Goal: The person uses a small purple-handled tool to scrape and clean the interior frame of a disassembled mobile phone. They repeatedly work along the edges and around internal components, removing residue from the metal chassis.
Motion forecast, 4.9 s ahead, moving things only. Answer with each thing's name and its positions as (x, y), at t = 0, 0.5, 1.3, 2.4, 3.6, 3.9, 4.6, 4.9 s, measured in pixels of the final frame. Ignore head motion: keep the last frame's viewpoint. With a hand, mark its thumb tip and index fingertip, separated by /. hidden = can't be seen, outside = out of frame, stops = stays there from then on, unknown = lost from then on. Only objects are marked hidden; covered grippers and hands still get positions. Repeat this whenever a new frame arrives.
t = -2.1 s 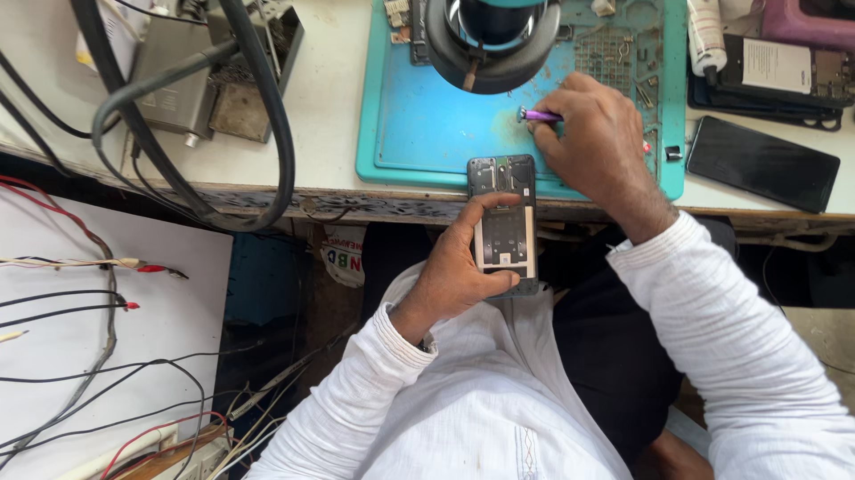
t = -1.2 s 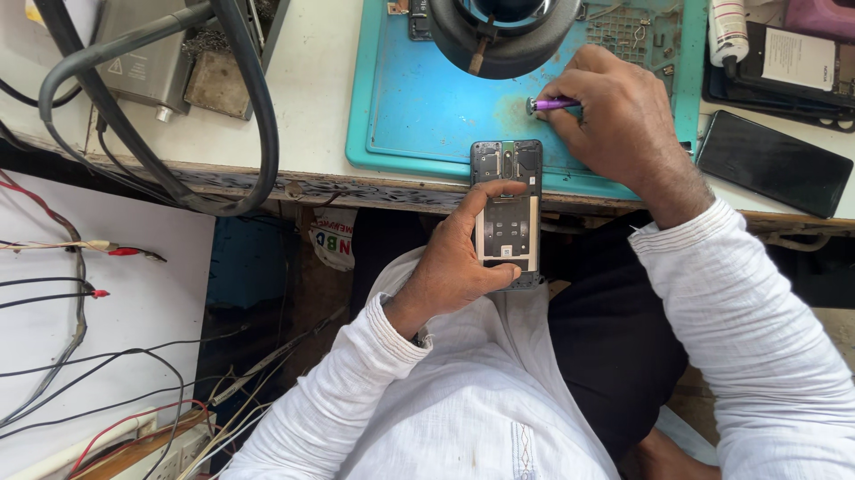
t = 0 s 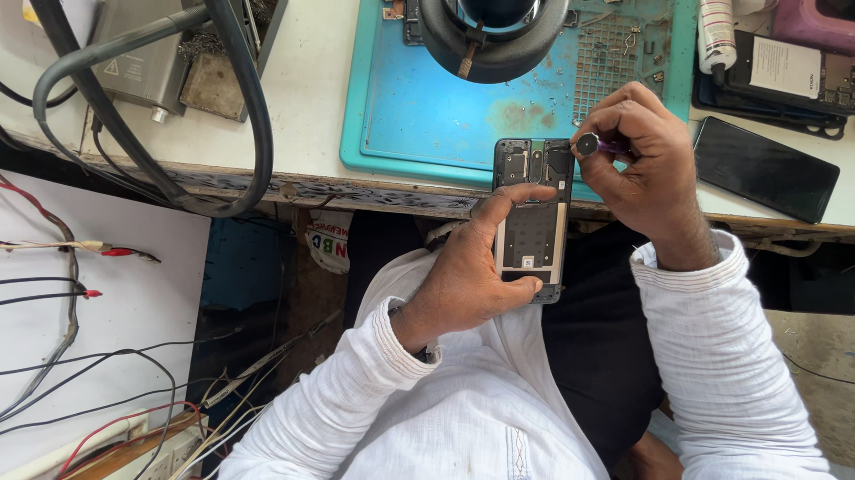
disassembled smartphone with exposed inner frame: (532, 220) (535, 217) (546, 222) stops
small purple-handled screwdriver: (601, 145) (615, 128) (609, 126) (650, 132) (633, 120) (640, 117) (643, 118) (635, 116)
left hand: (537, 284)/(552, 190) (536, 281)/(557, 193) (548, 282)/(572, 192) stops
right hand: (580, 141)/(583, 138) (588, 146)/(590, 131) (594, 153)/(590, 142) (620, 139)/(693, 120) (611, 134)/(688, 88) (604, 122)/(680, 100) (596, 126)/(691, 96) (607, 115)/(684, 89)

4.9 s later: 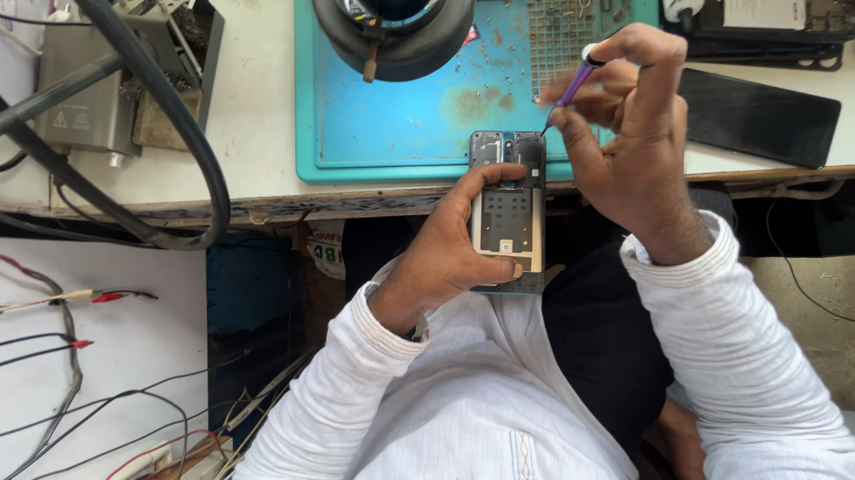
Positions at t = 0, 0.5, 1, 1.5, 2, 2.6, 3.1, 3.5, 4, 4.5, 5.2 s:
disassembled smartphone with exposed inner frame: (508, 212) (504, 217) (480, 201) (482, 195) (485, 192) (488, 191) stops
small purple-handled screwdriver: (572, 88) (567, 81) (522, 70) (530, 114) (530, 126) (543, 102) (548, 104) (580, 90) (568, 112) (547, 107) (550, 100)
left hand: (517, 271)/(526, 176) (519, 277)/(524, 179) (502, 260)/(494, 172) (510, 250)/(493, 178) (512, 248)/(496, 177) (511, 251)/(502, 181) (515, 249)/(503, 176) (516, 254)/(503, 175) (514, 256)/(503, 176) (516, 253)/(505, 172) (519, 251)/(506, 168)
right hand: (546, 92)/(614, 51) (554, 81)/(606, 29) (519, 72)/(524, 66) (512, 128)/(518, 116) (516, 139)/(524, 128) (521, 137)/(526, 126) (522, 132)/(531, 125) (562, 99)/(597, 59) (548, 120)/(609, 88) (532, 117)/(584, 71) (522, 101)/(580, 61)

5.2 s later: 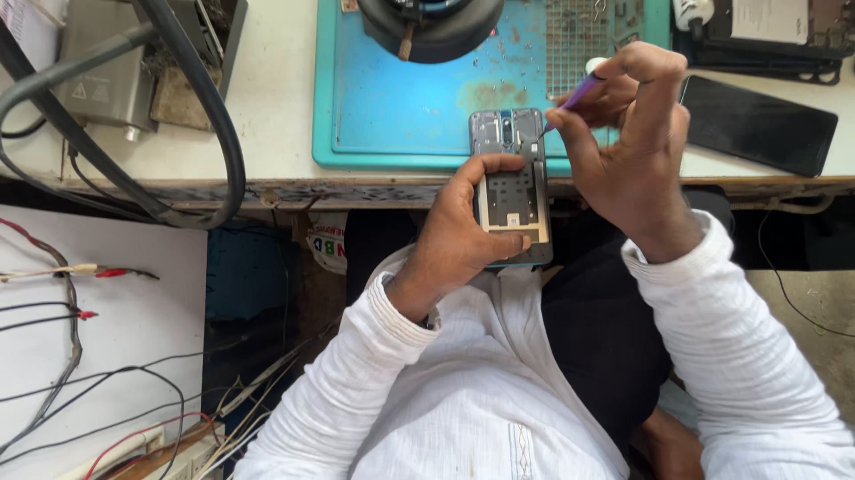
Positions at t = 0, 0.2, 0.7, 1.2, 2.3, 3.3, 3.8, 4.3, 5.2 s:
disassembled smartphone with exposed inner frame: (510, 187) (511, 188) (512, 187) (518, 203) (508, 208) (538, 206) (536, 208) (526, 215) (524, 217)
small purple-handled screwdriver: (574, 97) (574, 97) (582, 92) (566, 46) (527, 114) (582, 94) (572, 92) (607, 56) (583, 104)
left hand: (532, 245)/(523, 164) (532, 244)/(525, 162) (531, 246)/(526, 164) (518, 259)/(517, 159) (501, 257)/(492, 145) (510, 261)/(527, 144) (513, 262)/(531, 143) (507, 266)/(524, 146) (507, 262)/(522, 149)
right hand: (546, 98)/(608, 59) (545, 98)/(605, 59) (554, 105)/(622, 62) (559, 51)/(558, 38) (510, 129)/(515, 118) (559, 127)/(549, 113) (553, 129)/(547, 115) (591, 75)/(605, 55) (556, 116)/(624, 79)

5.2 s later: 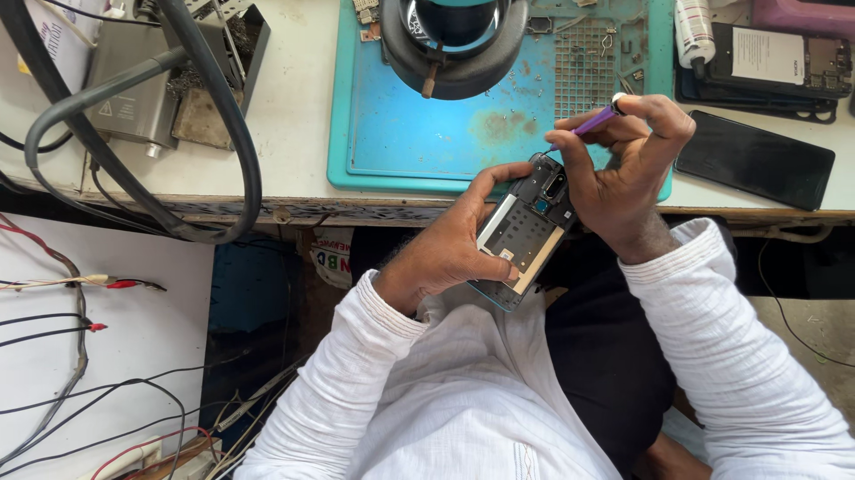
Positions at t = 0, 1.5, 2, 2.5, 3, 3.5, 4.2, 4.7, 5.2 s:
disassembled smartphone with exposed inner frame: (529, 232) (527, 230) (528, 228) (511, 229) (507, 220) (516, 214) (522, 215) (536, 225) (543, 221)
small purple-handled screwdriver: (588, 127) (574, 111) (571, 114) (541, 96) (518, 98) (552, 136) (552, 149) (585, 136) (589, 132)
left hand: (512, 276)/(529, 167) (517, 271)/(531, 164) (515, 272)/(527, 163) (509, 277)/(488, 171) (511, 265)/(480, 167) (517, 264)/(497, 164) (515, 270)/(508, 169) (524, 278)/(523, 176) (527, 275)/(528, 171)
right hand: (562, 137)/(627, 105) (564, 118)/(615, 85) (552, 118)/(604, 86) (535, 111)/(537, 95) (508, 103)/(513, 100) (530, 149)/(543, 144) (541, 145)/(549, 142) (559, 158)/(566, 159) (557, 152)/(561, 147)

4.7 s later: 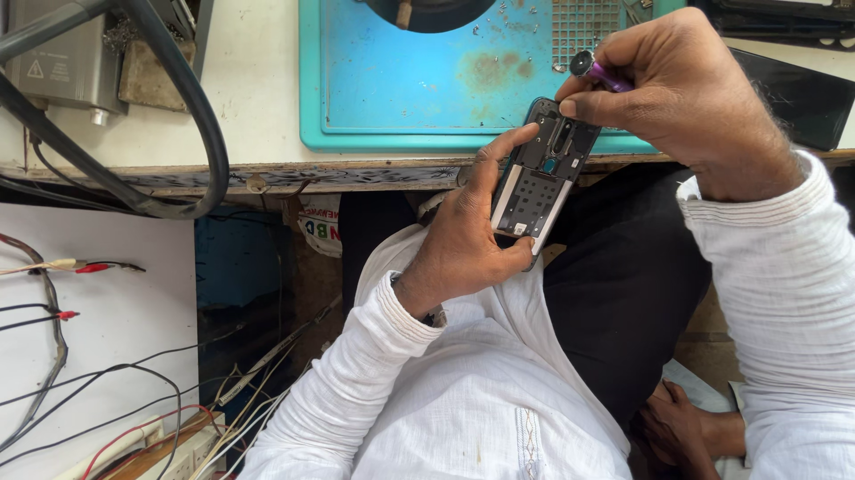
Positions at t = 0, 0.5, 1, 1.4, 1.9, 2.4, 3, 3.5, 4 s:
disassembled smartphone with exposed inner frame: (542, 183) (551, 177) (550, 181) (550, 180) (542, 181) (536, 184) (527, 186) stops
small purple-handled screwdriver: (603, 75) (607, 69) (611, 71) (605, 63) (600, 64) (589, 37) (623, 64) (614, 66) (589, 50)
left hand: (528, 242)/(529, 125) (532, 238)/(534, 120) (531, 239)/(532, 117) (528, 239)/(530, 116) (524, 240)/(523, 115) (518, 240)/(515, 110) stops
right hand: (570, 102)/(578, 103) (569, 95)/(574, 89) (575, 101)/(582, 97) (575, 96)/(579, 85) (568, 97)/(565, 85) (600, 69)/(590, 38) (601, 66)/(681, 35) (583, 71)/(667, 31) (552, 88)/(635, 22)

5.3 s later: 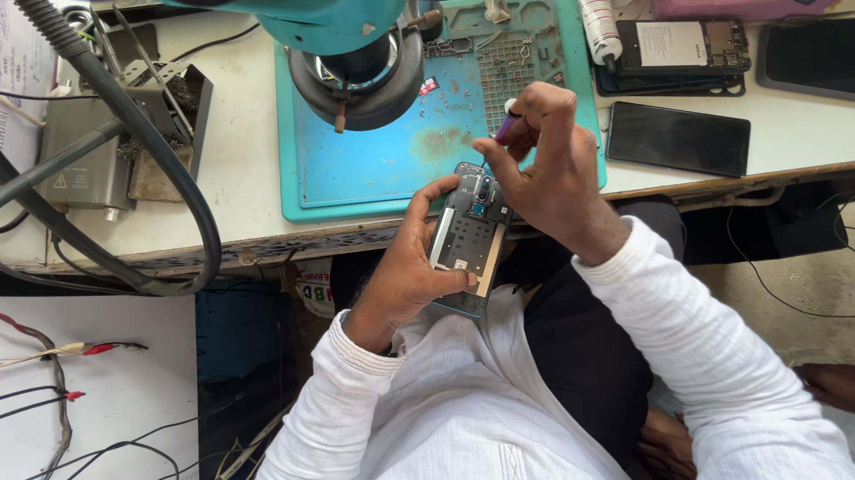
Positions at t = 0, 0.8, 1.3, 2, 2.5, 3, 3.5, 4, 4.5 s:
disassembled smartphone with exposed inner frame: (470, 239) (472, 235) (468, 238) (472, 239) (482, 237) (443, 227) (438, 224) (439, 221) (449, 212)
small purple-handled screwdriver: (504, 132) (500, 127) (495, 127) hidden hidden hidden (457, 90) (456, 86) (504, 175)
left hand: (472, 281)/(457, 182) (472, 279)/(457, 178) (472, 281)/(455, 180) (476, 281)/(449, 180) (482, 285)/(469, 187) (463, 278)/(444, 203) (462, 277)/(436, 196) (460, 271)/(397, 179) (469, 271)/(413, 174)
right hand: (478, 144)/(520, 97) (477, 133)/(516, 92) (473, 132)/(514, 88) outside (810, 5)/outside (733, 34)/(744, 19) (450, 99)/(454, 90) (450, 96)/(454, 98) (480, 190)/(487, 183)

